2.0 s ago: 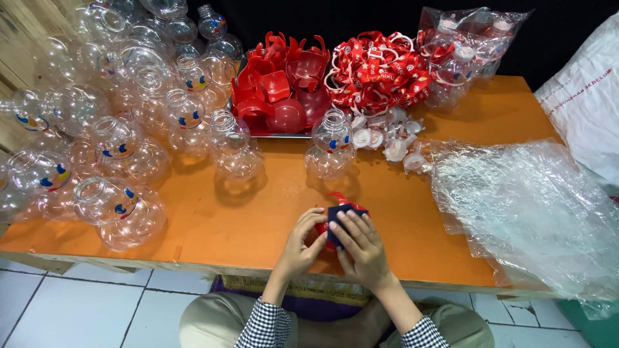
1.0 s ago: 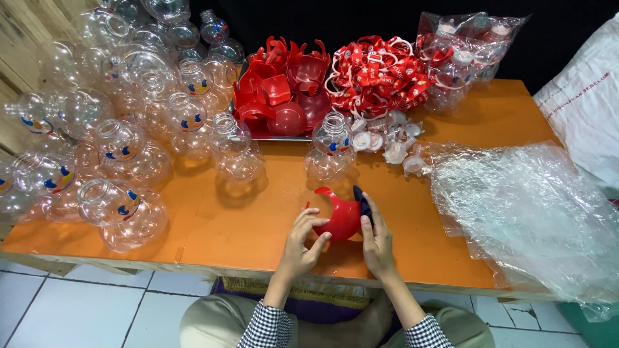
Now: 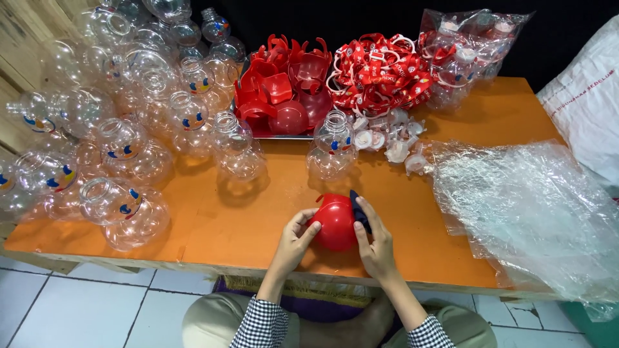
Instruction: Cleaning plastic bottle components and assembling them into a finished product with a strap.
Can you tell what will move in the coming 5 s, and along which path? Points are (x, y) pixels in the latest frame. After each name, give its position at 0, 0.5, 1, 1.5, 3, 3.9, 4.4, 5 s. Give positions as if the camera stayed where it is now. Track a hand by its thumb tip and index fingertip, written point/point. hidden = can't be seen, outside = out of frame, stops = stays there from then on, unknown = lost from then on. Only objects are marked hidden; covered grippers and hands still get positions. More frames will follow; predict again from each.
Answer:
red plastic shell: (334, 221) (329, 210) (324, 200) (324, 194) (332, 211) (336, 214) (330, 204) (319, 195)
dark blue cloth: (359, 211) (351, 216) (334, 220) (332, 215) (343, 205) (353, 204) (345, 207) (339, 206)
left hand: (320, 224)/(324, 210) (314, 217)/(320, 208) (312, 212)/(319, 203) (316, 208)/(321, 197) (336, 227)/(344, 222) (335, 228)/(340, 220) (324, 223)/(329, 206) (320, 217)/(324, 202)
right hand: (359, 223)/(357, 200) (342, 235)/(343, 213) (328, 242)/(323, 219) (319, 251)/(322, 216) (338, 224)/(334, 199) (344, 238)/(341, 202) (335, 237)/(335, 207) (325, 247)/(332, 207)

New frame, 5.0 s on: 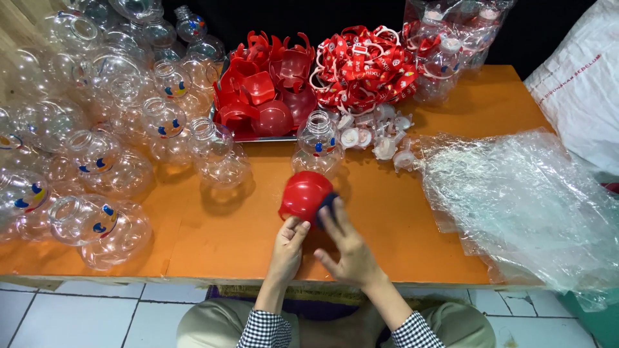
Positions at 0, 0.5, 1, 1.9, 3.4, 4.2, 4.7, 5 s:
red plastic shell: (306, 197) (306, 197) (310, 198) (322, 206) (321, 200) (374, 178) stops
dark blue cloth: (326, 209) (329, 207) (327, 220) (342, 201) (358, 153) stops
clear snowman bottle: (317, 146) (317, 146) (317, 146) (317, 146) (317, 146) (317, 146) (318, 147) (321, 161)
left hand: (308, 221)/(311, 204) (308, 222)/(306, 201) (309, 223)/(310, 205) (318, 228)/(327, 218) (314, 222)/(324, 210) (348, 217)/(355, 206) (339, 176)/(291, 136) (330, 190)/(301, 153)
right hand: (314, 252)/(319, 210) (316, 249)/(323, 205) (325, 248)/(315, 221) (343, 212)/(339, 186) (366, 185)/(360, 171) (384, 196)/(399, 167) (382, 191)/(399, 165) (386, 192)/(404, 164)

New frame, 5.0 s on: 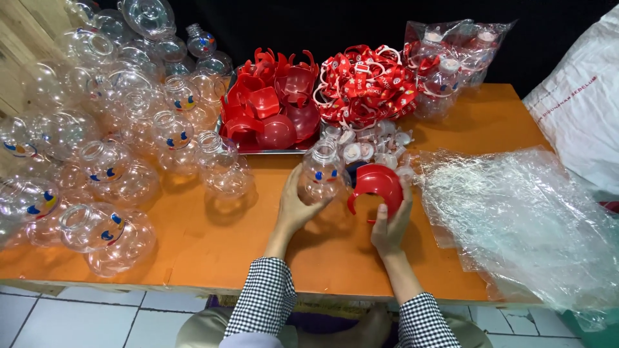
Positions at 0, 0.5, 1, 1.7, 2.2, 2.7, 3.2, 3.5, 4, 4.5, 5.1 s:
red plastic shell: (376, 190) (394, 177) (336, 160) (328, 178) (328, 180) (328, 181) (328, 181) stops
clear snowman bottle: (322, 174) (341, 211) stops
left hand: (330, 203)/(303, 166) (340, 244)/(325, 195) (346, 243)/(322, 187) (343, 245)/(325, 183) (345, 247)/(326, 183) (346, 241)/(326, 184) (346, 242)/(326, 187) (348, 243)/(328, 188) (348, 239)/(328, 189) (347, 240)/(325, 199) (347, 236)/(326, 202)
right hand: (385, 206)/(402, 179) (411, 186)/(415, 170) (341, 155)/(347, 138) (340, 173)/(342, 158) (348, 178)/(346, 161) (347, 174)/(342, 165) (349, 178)/(345, 159) (351, 185)/(345, 169) (350, 185)/(342, 168) (354, 191)/(342, 177) (351, 179)/(340, 178)

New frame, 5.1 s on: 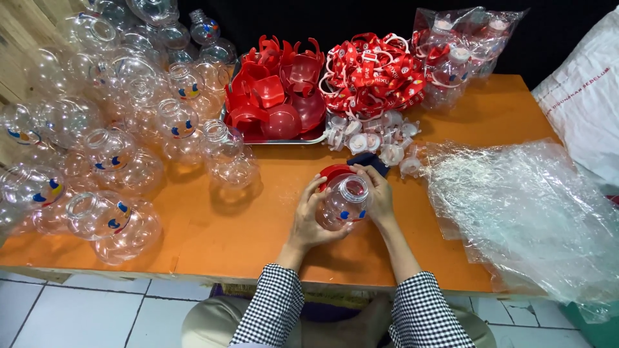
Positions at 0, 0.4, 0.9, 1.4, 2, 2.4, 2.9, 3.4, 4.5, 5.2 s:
red plastic shell: (337, 178) (335, 178) (334, 180) (335, 178) (332, 179) (334, 180) (335, 182) (335, 184) (336, 183) (334, 195)
left hand: (354, 228)/(333, 194) (353, 225)/(331, 198) (352, 226)/(329, 199) (353, 230)/(330, 194) (351, 229)/(331, 190) (352, 227)/(330, 194) (353, 227)/(329, 198) (353, 227)/(331, 201) (353, 224)/(331, 202) (344, 211)/(324, 203)
right hand: (358, 171)/(348, 170) (355, 174)/(350, 169) (352, 180)/(350, 172) (354, 176)/(349, 169) (353, 178)/(349, 170) (355, 179)/(349, 171) (360, 180)/(349, 173) (363, 183)/(352, 174) (357, 184)/(347, 171) (359, 190)/(347, 178)

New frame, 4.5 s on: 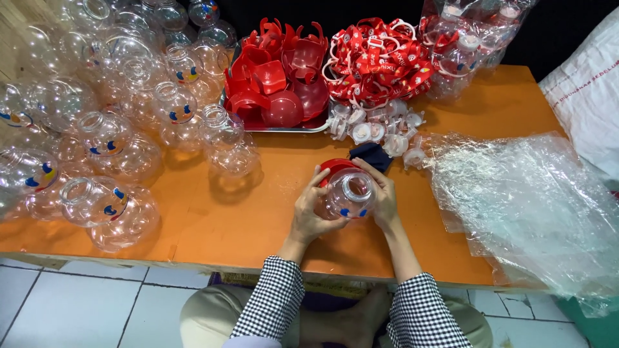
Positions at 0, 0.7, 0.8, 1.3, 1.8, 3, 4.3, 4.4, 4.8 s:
red plastic shell: (339, 173) (337, 186) (336, 186) (338, 190) (340, 189) (338, 183) stops
clear snowman bottle: (348, 195) (344, 185) (345, 188) (345, 191) (345, 189) (342, 181) stops
left hand: (355, 216)/(334, 193) (346, 202)/(327, 194) (349, 207)/(325, 192) (349, 210)/(326, 185) (349, 211)/(325, 183) (356, 209)/(322, 170) stops
right hand: (361, 175)/(351, 162) (363, 181)/(351, 169) (368, 183)/(348, 176) (382, 193)/(369, 176) (371, 193)/(365, 181) (383, 137)/(384, 114) (378, 127)/(387, 110) (381, 124)/(390, 110) (387, 113)/(384, 127)

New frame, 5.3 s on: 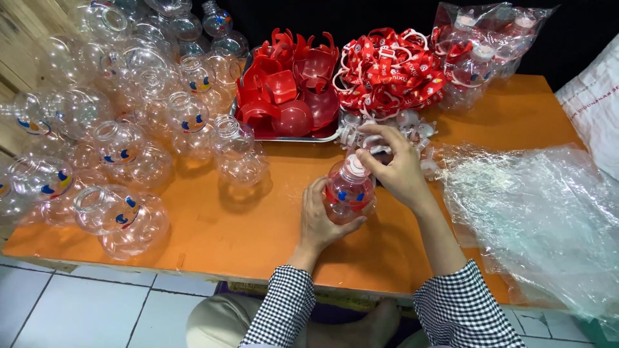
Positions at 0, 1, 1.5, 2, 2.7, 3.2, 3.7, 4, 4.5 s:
translucent cap with white top: (357, 165) (355, 166) (369, 154) (354, 166) (355, 166) (352, 164) (354, 165) (354, 163) (349, 164)
right hand: (360, 153)/(361, 130) (351, 179)/(353, 150) (367, 169)/(362, 135) (349, 180)/(354, 152) (332, 179)/(380, 162) (345, 172)/(348, 145) (333, 171)/(371, 149) (351, 172)/(341, 146) (341, 171)/(340, 155)

